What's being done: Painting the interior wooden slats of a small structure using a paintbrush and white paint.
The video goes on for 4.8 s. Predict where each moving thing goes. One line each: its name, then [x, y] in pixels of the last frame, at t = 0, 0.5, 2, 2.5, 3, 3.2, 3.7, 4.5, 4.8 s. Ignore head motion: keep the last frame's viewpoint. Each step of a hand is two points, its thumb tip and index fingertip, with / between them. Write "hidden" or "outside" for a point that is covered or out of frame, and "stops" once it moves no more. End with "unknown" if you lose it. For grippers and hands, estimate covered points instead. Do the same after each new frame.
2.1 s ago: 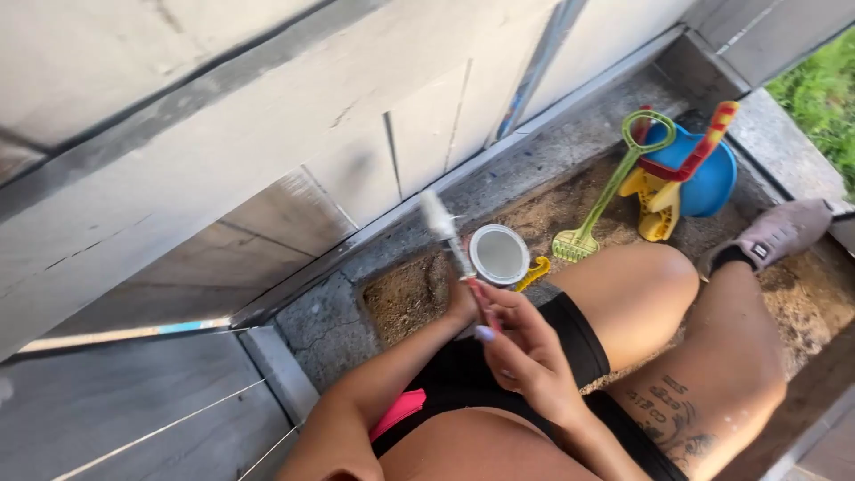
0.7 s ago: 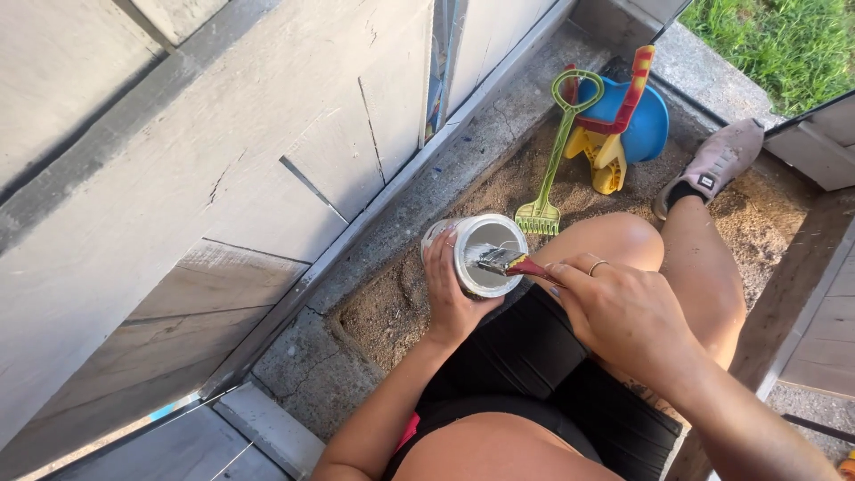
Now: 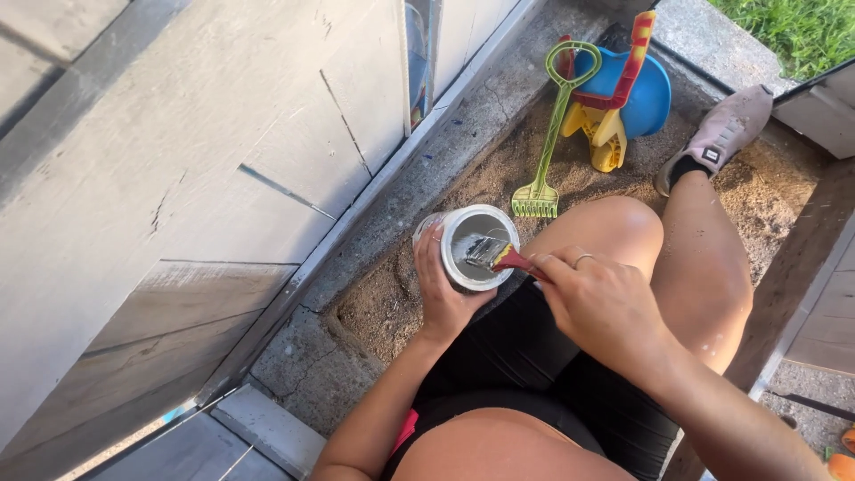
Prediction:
white paint can: [472, 247] [472, 240] [459, 233] [456, 225] [452, 229] [453, 228] [436, 219] [444, 191] [447, 191]
red-handled paintbrush: [509, 258] [500, 255] [495, 252] [479, 238] [479, 246] [476, 237] [478, 213] [488, 214] [495, 213]
left hand: [500, 279]/[442, 228] [502, 275]/[441, 225] [489, 260]/[429, 216] [490, 253]/[431, 208] [480, 260]/[426, 206] [481, 262]/[425, 207] [471, 245]/[405, 199] [481, 220]/[408, 175] [480, 224]/[419, 172]
right hand: [546, 283]/[544, 270] [527, 278]/[528, 274] [493, 161]/[493, 158] [507, 219]/[523, 223] [521, 267]/[521, 250] [520, 251]/[510, 242] [521, 239]/[519, 219] [530, 235]/[520, 219] [550, 235]/[528, 219]

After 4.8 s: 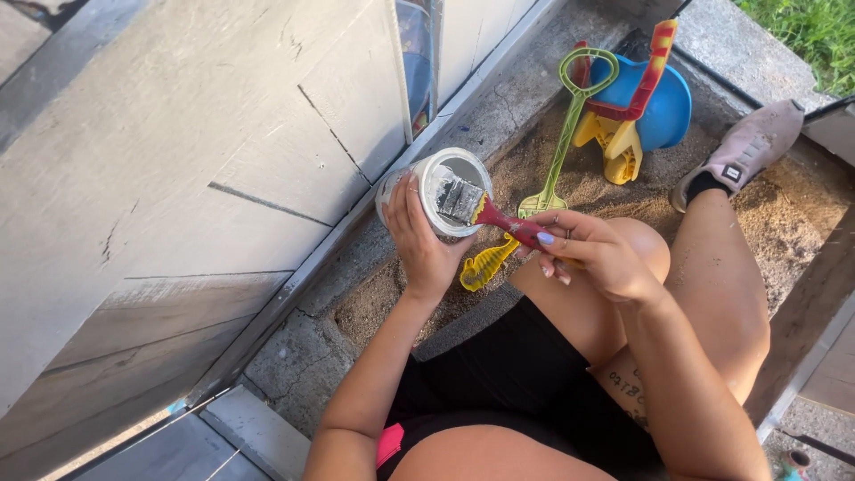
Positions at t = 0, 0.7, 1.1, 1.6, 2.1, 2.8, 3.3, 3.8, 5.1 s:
white paint can: [445, 194] [445, 184] [485, 161] [519, 160] [508, 144] [536, 164] [511, 141] [522, 116] [497, 201]
red-handled paintbrush: [493, 215] [523, 207] [569, 186] [582, 170] [596, 175] [586, 175] [611, 158] [634, 142] outside
left hand: [480, 226]/[416, 176] [488, 214]/[408, 172] [522, 194]/[453, 142] [556, 194]/[488, 136] [539, 182]/[469, 130] [558, 204]/[513, 139] [540, 174]/[476, 122] [554, 150]/[483, 96] [525, 236]/[465, 179]
right hand: [549, 236]/[527, 220] [585, 218]/[562, 216] [632, 205]/[605, 189] [639, 185]/[616, 177] [646, 189]/[630, 182] [631, 186]/[614, 183] [662, 177]/[644, 167] [680, 169]/[667, 156] [609, 20]/[608, 2]

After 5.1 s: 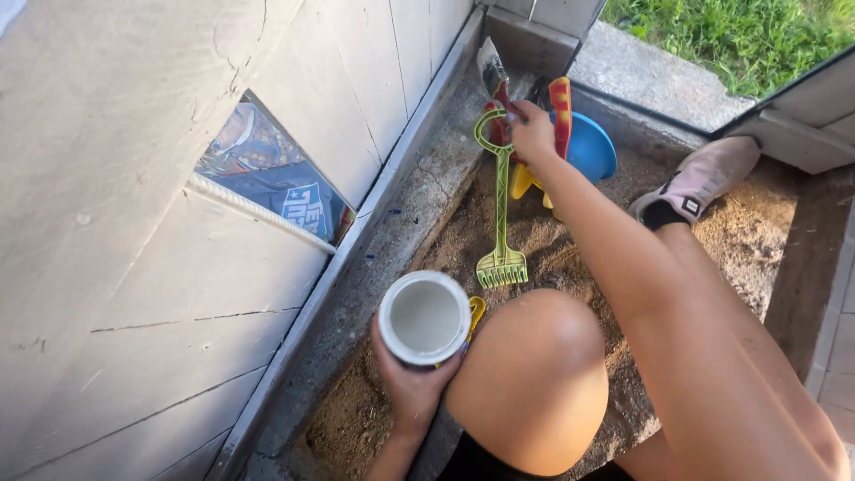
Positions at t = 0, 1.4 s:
white paint can: [425, 319] [404, 322]
red-handled paintbrush: [500, 88] [418, 235]
left hand: [460, 352]/[389, 302] [450, 353]/[360, 319]
right hand: [513, 118]/[509, 102] [455, 239]/[437, 225]

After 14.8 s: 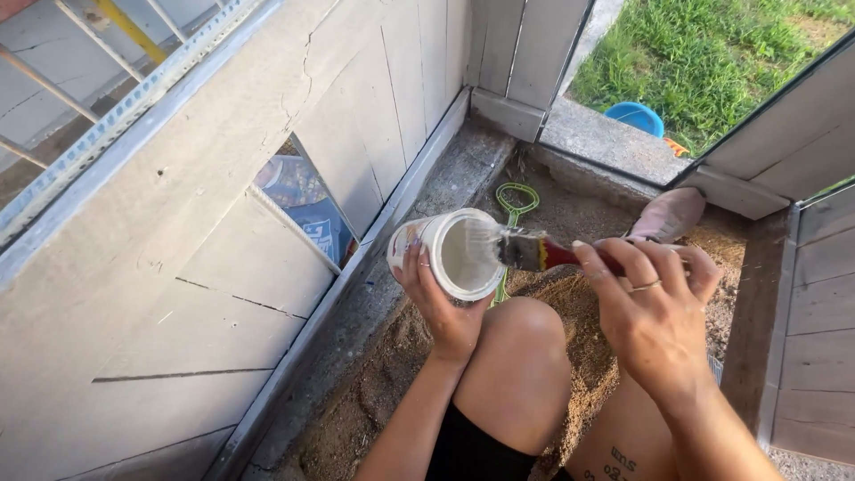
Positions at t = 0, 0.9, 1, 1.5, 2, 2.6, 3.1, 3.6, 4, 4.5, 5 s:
white paint can: [457, 254] [444, 255] [445, 255] [436, 252] [435, 253] [429, 245] [428, 241] [425, 240] [424, 241] [427, 243] [431, 244]
red-handled paintbrush: [548, 253] [493, 253] [485, 253] [509, 235] [502, 247] [498, 129] [483, 122] [522, 132] [472, 119] [485, 119] [521, 126]
left hand: [499, 279]/[425, 249] [495, 277]/[418, 247] [494, 280]/[421, 244] [480, 272]/[398, 246] [475, 272]/[393, 249] [466, 271]/[390, 235] [467, 268]/[389, 231] [466, 267]/[387, 230] [464, 266]/[387, 229] [465, 271]/[390, 230] [468, 273]/[393, 234]
right hand: [601, 273]/[584, 239] [534, 258]/[512, 244] [533, 262]/[508, 245] [538, 247]/[537, 232] [528, 259]/[521, 246] [506, 149]/[503, 143] [492, 146]/[491, 138] [509, 159]/[518, 148] [479, 144]/[479, 136] [486, 141]/[485, 130] [522, 148]/[522, 137]

